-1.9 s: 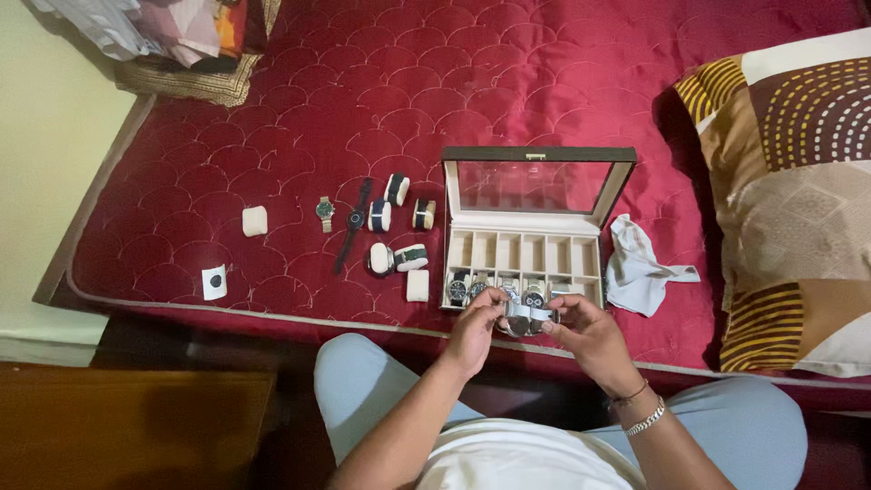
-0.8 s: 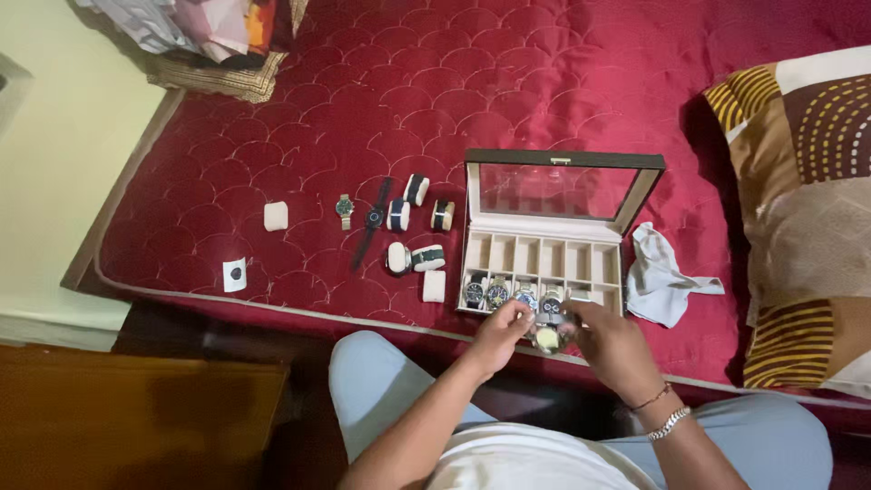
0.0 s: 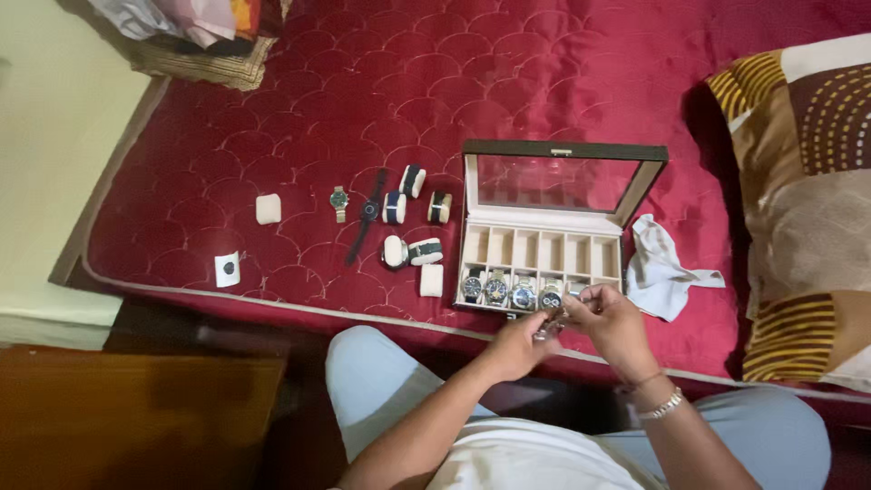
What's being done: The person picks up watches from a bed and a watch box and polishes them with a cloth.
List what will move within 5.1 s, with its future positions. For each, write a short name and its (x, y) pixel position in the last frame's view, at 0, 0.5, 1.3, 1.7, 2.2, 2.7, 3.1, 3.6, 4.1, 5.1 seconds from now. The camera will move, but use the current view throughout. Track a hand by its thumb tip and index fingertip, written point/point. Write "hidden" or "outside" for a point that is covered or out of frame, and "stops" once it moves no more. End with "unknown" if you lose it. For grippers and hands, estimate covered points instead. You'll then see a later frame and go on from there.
silver metal-band watch with dark dial: (553, 324) (455, 318) (449, 310) stops
cream watch cushion: (431, 280) (431, 280) (436, 276) (418, 266) (544, 281) (616, 277) (606, 278) (593, 279) (580, 278) (594, 314)
white polishing cloth: (660, 272) (660, 272) (660, 272) (654, 262) (681, 312) (668, 330) (634, 355) (634, 363) (622, 361) (659, 336)
left hand: (559, 347)/(556, 313) (463, 330)/(461, 319) (447, 282)/(418, 285) (433, 276)/(405, 268) (531, 271)/(540, 250) (591, 251)/(625, 246) (554, 258)/(597, 254) (549, 254)/(593, 251) (539, 257)/(578, 253) (570, 274)/(588, 272)
right hand: (568, 297)/(575, 300) (500, 326)/(507, 343) (523, 347)/(519, 348) (670, 275)/(690, 258) (686, 296)/(686, 294) (642, 316)/(661, 292) (571, 376)/(589, 309) (548, 400)/(581, 318) (541, 408)/(577, 324) (647, 303)/(645, 288)

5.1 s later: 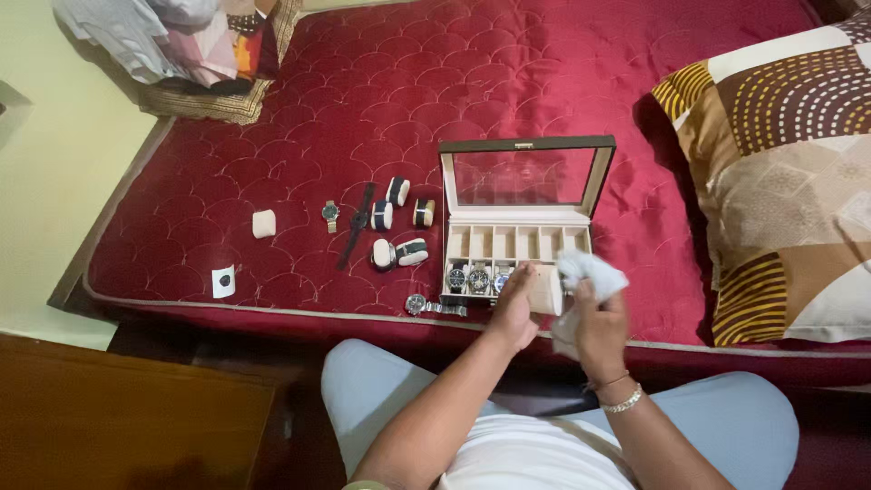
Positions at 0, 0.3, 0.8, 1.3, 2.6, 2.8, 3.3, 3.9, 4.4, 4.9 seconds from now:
cream watch cushion: (543, 289) (530, 271) (514, 266) (523, 271) hidden hidden (552, 280) (552, 287) (556, 287) (561, 286)
white polishing cloth: (585, 287) (559, 285) (541, 292) (548, 294) (558, 279) (556, 287) (592, 290) (577, 277) (578, 279) (586, 293)
left hand: (528, 266)/(544, 265) (507, 261)/(538, 262) (487, 249)/(520, 256) (498, 259)/(525, 268) (508, 256)/(544, 252) (519, 257)/(541, 255) (527, 260)/(546, 251) (542, 264)/(551, 268) (554, 277)/(554, 286) (551, 286)/(562, 267)
right hand: (591, 282)/(589, 272) (549, 309)/(542, 278) (523, 327)/(527, 287) (519, 322)/(527, 289) (523, 320)/(534, 274) (521, 328)/(529, 280) (596, 290)/(584, 279) (547, 318)/(557, 270) (563, 318)/(561, 278) (561, 304)/(573, 280)

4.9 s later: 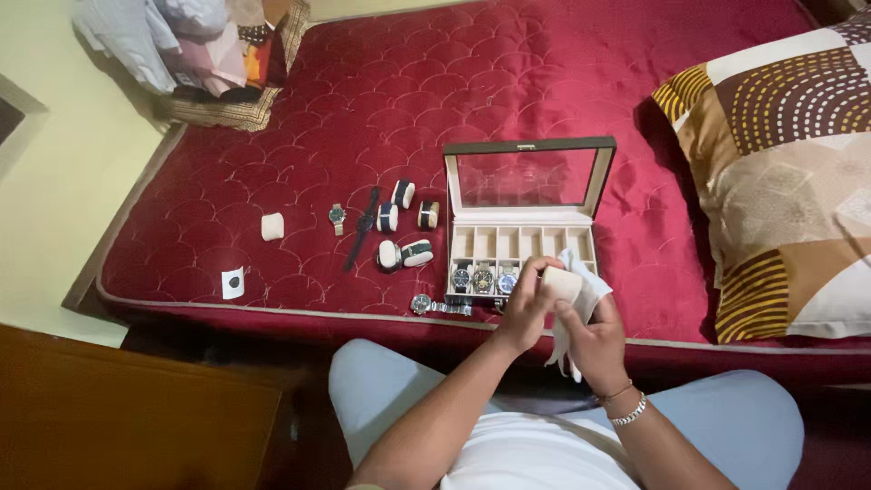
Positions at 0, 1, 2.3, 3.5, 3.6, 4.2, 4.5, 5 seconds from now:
cream watch cushion: (559, 287) (540, 293) (541, 285) (567, 289) (565, 289) (549, 295) (552, 277) (548, 282)
white polishing cloth: (585, 294) (556, 290) (575, 298) (581, 340) (581, 339) (579, 288) (572, 303) (576, 304)
left hand: (549, 287)/(561, 268) (564, 301)/(556, 273) (562, 303)/(555, 271) (557, 282)/(565, 262) (556, 284)/(567, 265) (537, 274)/(561, 272) (528, 267)/(549, 263) (524, 271)/(545, 263)
right hand: (561, 305)/(572, 282) (556, 317)/(551, 295) (561, 309)/(561, 298) (586, 287)/(572, 281) (585, 287)/(572, 280) (565, 304)/(575, 303) (543, 318)/(553, 318) (553, 325)/(554, 298)

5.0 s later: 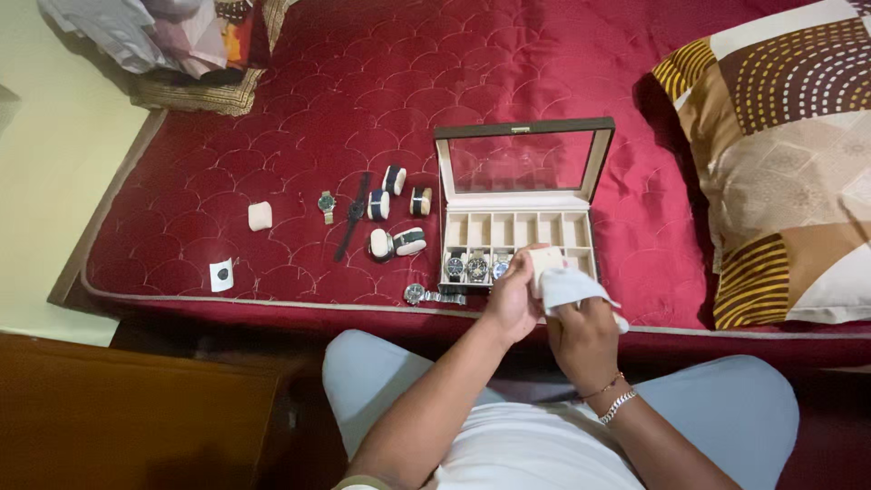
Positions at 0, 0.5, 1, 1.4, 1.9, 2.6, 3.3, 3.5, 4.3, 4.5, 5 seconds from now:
silver metal-band watch with dark dial: (421, 294) (421, 294) (421, 294) (421, 294) (421, 294) (362, 304) (407, 316) (476, 314) (536, 296) (526, 294) (541, 300)
cream watch cushion: (546, 267) (547, 271) (537, 274) (537, 262) (426, 286) (369, 325) (403, 326) (461, 326) (528, 339) (524, 341) (544, 357)
white polishing cloth: (574, 290) (563, 307) (604, 294) (566, 276) (681, 242) (665, 287) stops
left hand: (521, 256)/(543, 248) (554, 275)/(551, 246) (492, 249)/(538, 246) (518, 252)/(549, 246) (394, 261)/(429, 256) (339, 309)/(366, 302) (399, 307)/(414, 300) (461, 309)/(471, 296) (527, 341)/(531, 273) (519, 342)/(535, 281) (548, 368)/(549, 293)
right hand: (551, 312)/(552, 284) (565, 293)/(560, 280) (596, 293)/(609, 274) (543, 296)/(538, 270) (660, 267)/(656, 260) (409, 317)/(409, 289) (451, 314)/(440, 305) (501, 272)/(500, 282) (558, 291)/(550, 282) (548, 292)/(542, 298) (558, 299)/(540, 299)

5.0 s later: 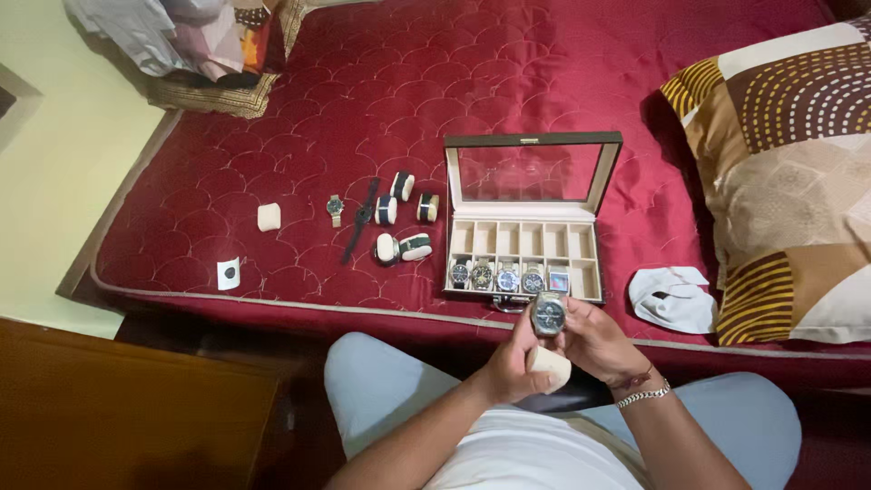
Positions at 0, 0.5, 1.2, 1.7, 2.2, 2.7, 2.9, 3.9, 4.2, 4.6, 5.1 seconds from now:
silver metal-band watch with dark dial: (548, 316) (540, 312) (533, 311) (531, 311) (532, 311) (528, 311) (528, 311) (534, 317) stops
left hand: (553, 381)/(556, 304) (550, 376)/(538, 295) (547, 370)/(538, 298) (546, 373)/(538, 298) (546, 373)/(539, 299) (546, 370)/(535, 296) (546, 370)/(535, 295) (555, 375)/(540, 308) stops

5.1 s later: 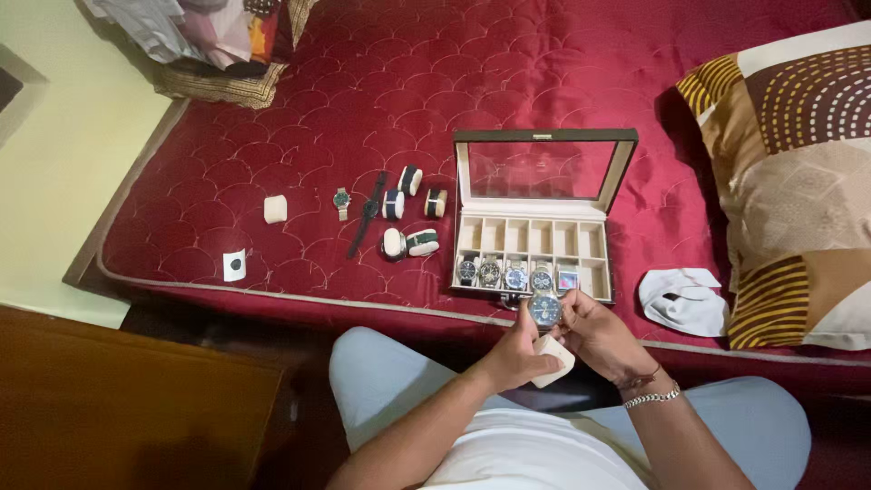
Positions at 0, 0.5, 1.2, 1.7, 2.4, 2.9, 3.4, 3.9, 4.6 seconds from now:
silver metal-band watch with dark dial: (546, 310) (548, 308) (540, 291) (526, 302) (522, 303) (524, 299) (542, 286) (561, 285) (557, 284)
cream watch cushion: (553, 359) (548, 358) (524, 319) (527, 317) (526, 300) (525, 295) (549, 281) stops
left hand: (561, 365)/(549, 303) (554, 356)/(551, 296) (511, 310)/(517, 294) (519, 312)/(512, 289) (514, 302)/(506, 283) (508, 297)/(504, 282) (547, 293)/(534, 264) (567, 294)/(547, 259) (535, 276)/(534, 260)
right hand: (566, 304)/(562, 312) (546, 318)/(541, 308) (542, 309)/(535, 301) (534, 325)/(539, 314) (539, 322)/(542, 312) (539, 318)/(544, 307) (557, 311)/(563, 301) (563, 306)/(573, 273) (560, 304)/(573, 272)

